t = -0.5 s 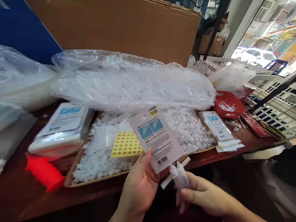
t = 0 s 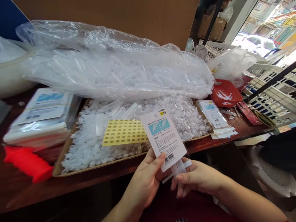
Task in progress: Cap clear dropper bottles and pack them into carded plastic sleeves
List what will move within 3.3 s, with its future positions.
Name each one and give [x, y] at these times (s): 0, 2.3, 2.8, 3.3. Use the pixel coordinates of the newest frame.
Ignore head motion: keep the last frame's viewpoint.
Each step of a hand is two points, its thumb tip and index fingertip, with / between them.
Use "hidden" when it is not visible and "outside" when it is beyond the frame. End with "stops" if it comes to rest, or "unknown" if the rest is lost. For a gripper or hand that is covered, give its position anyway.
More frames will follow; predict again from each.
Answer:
printed card in clear plastic sleeve: [164, 141] [176, 134] [173, 136] [173, 149]
white adhesive backing strip: [175, 172] hidden hidden [200, 187]
right hand: [175, 179]/[170, 172] [180, 150]/[185, 133] [180, 156]/[179, 140] [191, 158]/[185, 142]

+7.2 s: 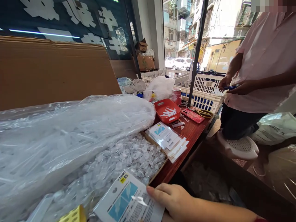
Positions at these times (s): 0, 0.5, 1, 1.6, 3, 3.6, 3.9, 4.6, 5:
printed card in clear plastic sleeve: [132, 204] [141, 198] [134, 216] [129, 218] [129, 216] [128, 218] [128, 217] [128, 215] [134, 215]
right hand: [153, 219]/[145, 190] outside/[145, 197] outside/[142, 215] outside/[135, 210] outside outside/[138, 219] outside/[140, 219] outside/[145, 200] outside

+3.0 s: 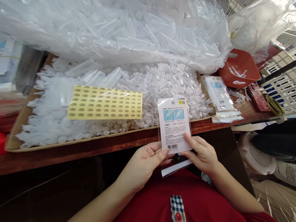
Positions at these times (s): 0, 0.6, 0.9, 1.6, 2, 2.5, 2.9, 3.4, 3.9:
printed card in clear plastic sleeve: [174, 126] [173, 126] [173, 126] [175, 125] [175, 128] [173, 128] [174, 126] [179, 113] [170, 105]
white adhesive backing strip: [176, 167] [179, 166] [180, 166] [179, 167] [171, 164] [169, 163] [170, 168] [179, 158] [186, 149]
left hand: [173, 148]/[176, 141] [175, 151]/[176, 141] [174, 150]/[175, 140] [174, 149]/[178, 139] [172, 152]/[180, 145] [171, 151]/[179, 146] [175, 151]/[181, 145] [178, 144]/[189, 134] [172, 135]/[175, 128]
right hand: [184, 151]/[185, 133] [187, 150]/[187, 133] [188, 149]/[189, 135] [190, 150]/[197, 126] [174, 155]/[166, 142] [173, 154]/[166, 143] [178, 159]/[174, 143] [177, 166]/[169, 164] [188, 166]/[181, 170]

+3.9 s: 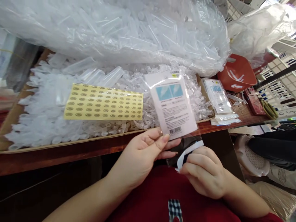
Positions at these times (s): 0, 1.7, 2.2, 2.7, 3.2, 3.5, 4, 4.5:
printed card in clear plastic sleeve: [173, 107] hidden [174, 123] stops
right hand: [190, 168]/[182, 172] [250, 56]/[250, 57] [174, 177]/[170, 165] [168, 167]/[168, 167] [167, 148]/[167, 151] [166, 146]/[167, 150] [165, 145]/[167, 149] [164, 143]/[168, 147]

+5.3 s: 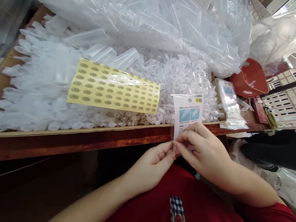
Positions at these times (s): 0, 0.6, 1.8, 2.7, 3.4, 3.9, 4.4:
printed card in clear plastic sleeve: [188, 122] [182, 121] [179, 123] [175, 135] [198, 155] [231, 162] hidden
left hand: [185, 150]/[194, 147] [180, 146]/[186, 139] [180, 143]/[181, 142] [177, 157]/[179, 150] [198, 182]/[207, 160] [175, 181]/[199, 162] [153, 181]/[170, 160]
right hand: [178, 141]/[178, 145] [199, 155]/[203, 150] [199, 146]/[199, 148] [197, 160]/[196, 155] [217, 179]/[217, 183] [253, 176]/[250, 182] [230, 153]/[230, 157]

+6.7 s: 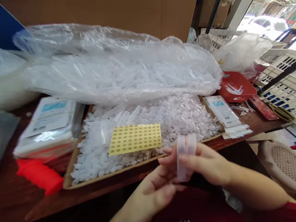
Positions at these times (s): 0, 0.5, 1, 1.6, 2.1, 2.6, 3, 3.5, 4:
pair of clear dropper bottle bodies: [186, 157] [195, 176] [172, 181] [164, 187] [171, 187] [178, 191] [176, 185] [174, 181] [172, 181]
small clear dropper nozzle tip: hidden hidden hidden hidden [177, 167] [186, 172] [183, 167] [180, 164] [178, 163]
left hand: [177, 186]/[185, 163] [207, 188]/[209, 193] [185, 186]/[193, 201] [169, 187]/[178, 185] [177, 185]/[185, 192] [186, 186]/[192, 196] [182, 178]/[191, 191] [182, 178]/[187, 185] [180, 179]/[185, 185]
right hand: [174, 154]/[164, 154] [191, 186]/[187, 149] [169, 173]/[162, 169] [167, 149]/[165, 146] [183, 162]/[174, 169] [188, 171]/[178, 171] [183, 161]/[178, 162] [171, 142]/[171, 144] [170, 141]/[168, 143]

